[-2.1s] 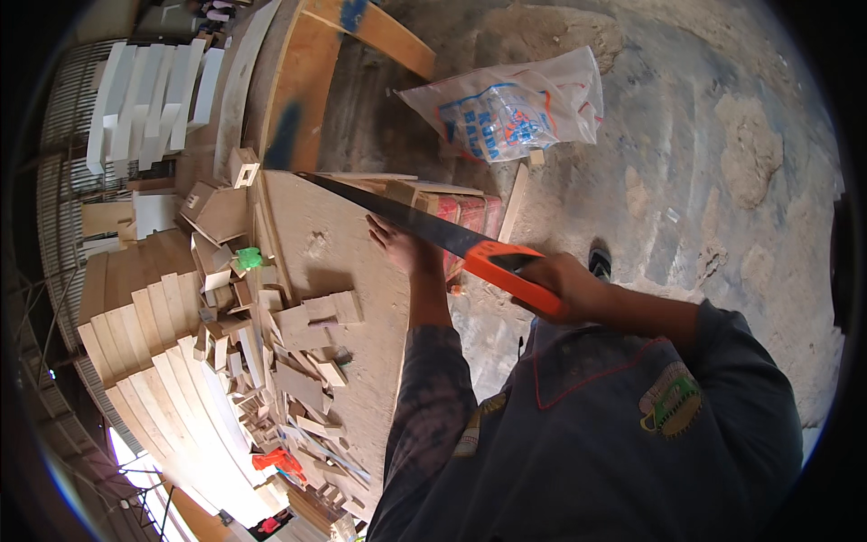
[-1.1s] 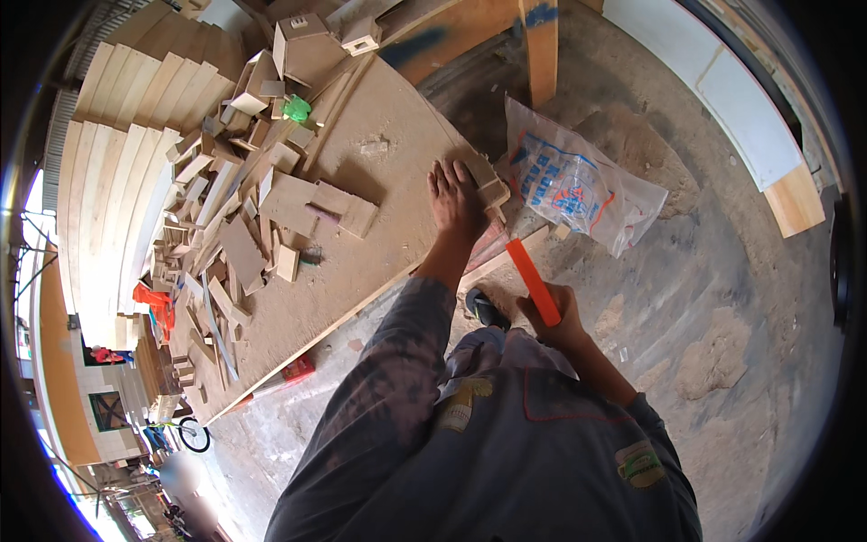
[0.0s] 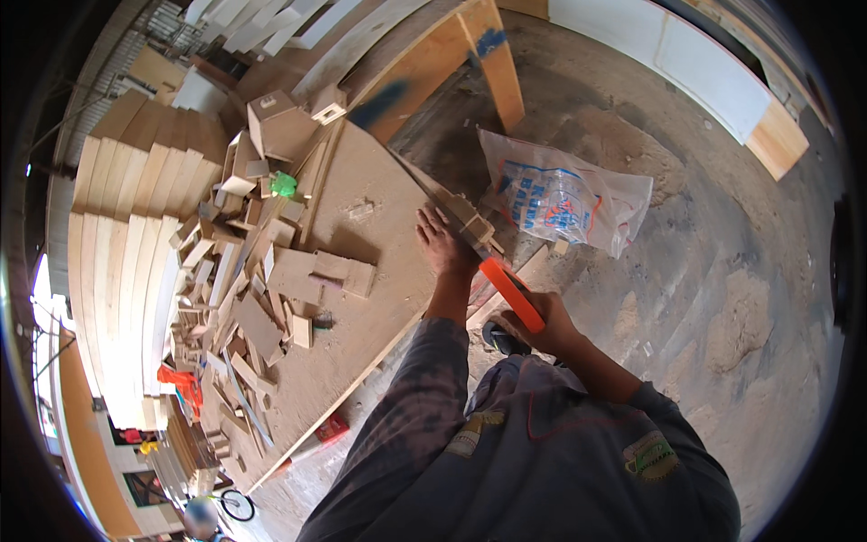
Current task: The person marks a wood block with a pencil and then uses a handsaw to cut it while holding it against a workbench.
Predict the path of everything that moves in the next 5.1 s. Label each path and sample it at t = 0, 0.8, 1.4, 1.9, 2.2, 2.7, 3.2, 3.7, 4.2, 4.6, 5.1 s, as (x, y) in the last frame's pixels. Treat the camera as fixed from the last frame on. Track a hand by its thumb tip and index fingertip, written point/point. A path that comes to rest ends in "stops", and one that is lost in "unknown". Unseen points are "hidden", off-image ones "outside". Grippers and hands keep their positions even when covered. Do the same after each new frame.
handsaw with orange handle: (477, 255) (499, 261) (489, 244) (485, 238) (511, 270) (502, 255) (494, 250) (476, 268) (457, 241) (457, 243) (445, 231)
small flat wood block: (458, 213) (463, 210) (465, 204) (463, 205) (460, 207) (467, 208) (461, 208) (446, 225) stops
left hand: (477, 241)/(434, 209) (471, 233)/(438, 202) (473, 233)/(438, 200) (469, 230)/(441, 201) (466, 229)/(436, 200) (476, 230)/(442, 199) (474, 235)/(441, 206) (425, 227)/(419, 216) stops
right hand: (510, 322)/(517, 318) (525, 329)/(529, 322) (520, 320)/(523, 309) (515, 310)/(518, 303) (536, 340)/(535, 324) (528, 328)/(528, 315) (524, 328)/(529, 318) (508, 348)/(514, 340) (489, 314)/(495, 306) (488, 318)/(495, 309) (475, 300)/(481, 293)

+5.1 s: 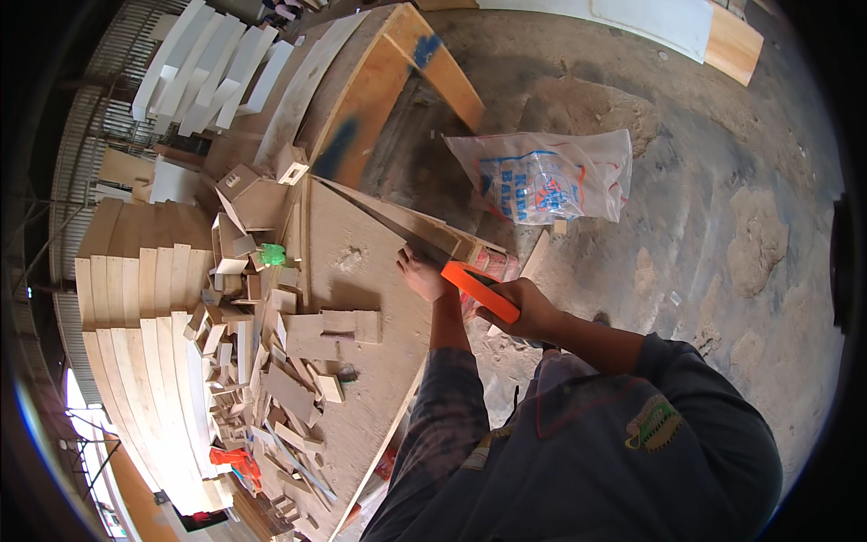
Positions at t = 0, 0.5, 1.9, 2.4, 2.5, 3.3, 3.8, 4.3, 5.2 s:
handsaw with orange handle: (431, 257) (477, 285) (426, 263) (454, 273) (459, 271) (463, 241) (442, 247) (435, 250) (433, 246)
small flat wood block: (439, 244) (428, 240) (424, 236) (446, 242) (448, 239) (439, 212) (443, 206) (445, 208) (448, 213)
left hand: (420, 250)/(411, 245) (407, 248)/(397, 238) (405, 248)/(398, 241) (429, 257)/(417, 244) (430, 251)/(421, 240) (442, 214)/(437, 211) (447, 208)/(441, 202) (446, 211)/(441, 202) (435, 209)/(431, 203)
right hand: (479, 317)/(484, 307) (525, 350)/(525, 337) (476, 321)/(481, 308) (501, 334)/(507, 324) (504, 329)/(512, 320) (508, 294)/(515, 289) (483, 305)/(495, 297) (477, 298)/(491, 303) (475, 288)/(491, 294)

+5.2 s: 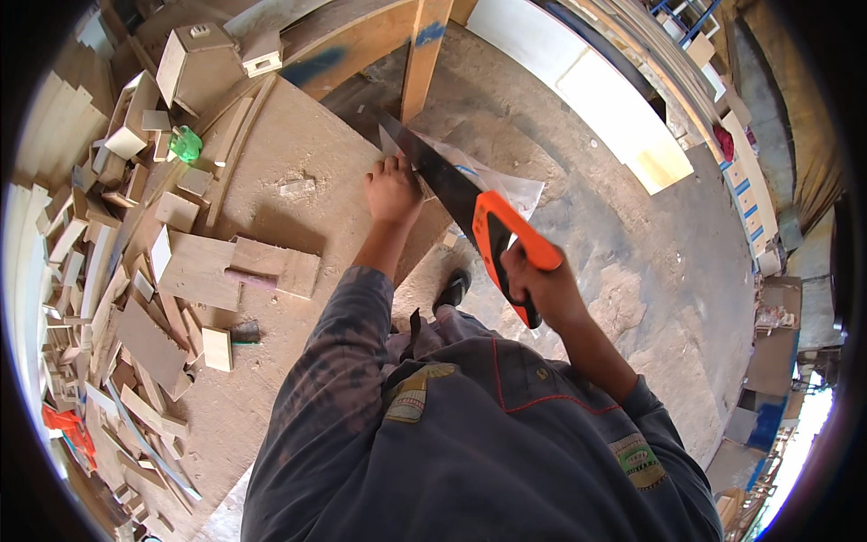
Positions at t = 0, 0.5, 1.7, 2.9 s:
handsaw with orange handle: (463, 203) (465, 209) (511, 226) (446, 260)
small flat wood block: (417, 183) (410, 187) (385, 209) (396, 188)
left hand: (407, 174)/(403, 166) (419, 204)/(397, 176) (367, 227)/(372, 188) (380, 211)/(372, 193)
right hand: (502, 256)/(510, 266) (505, 292)/(514, 291) (541, 313)/(549, 312) (490, 348)/(495, 343)

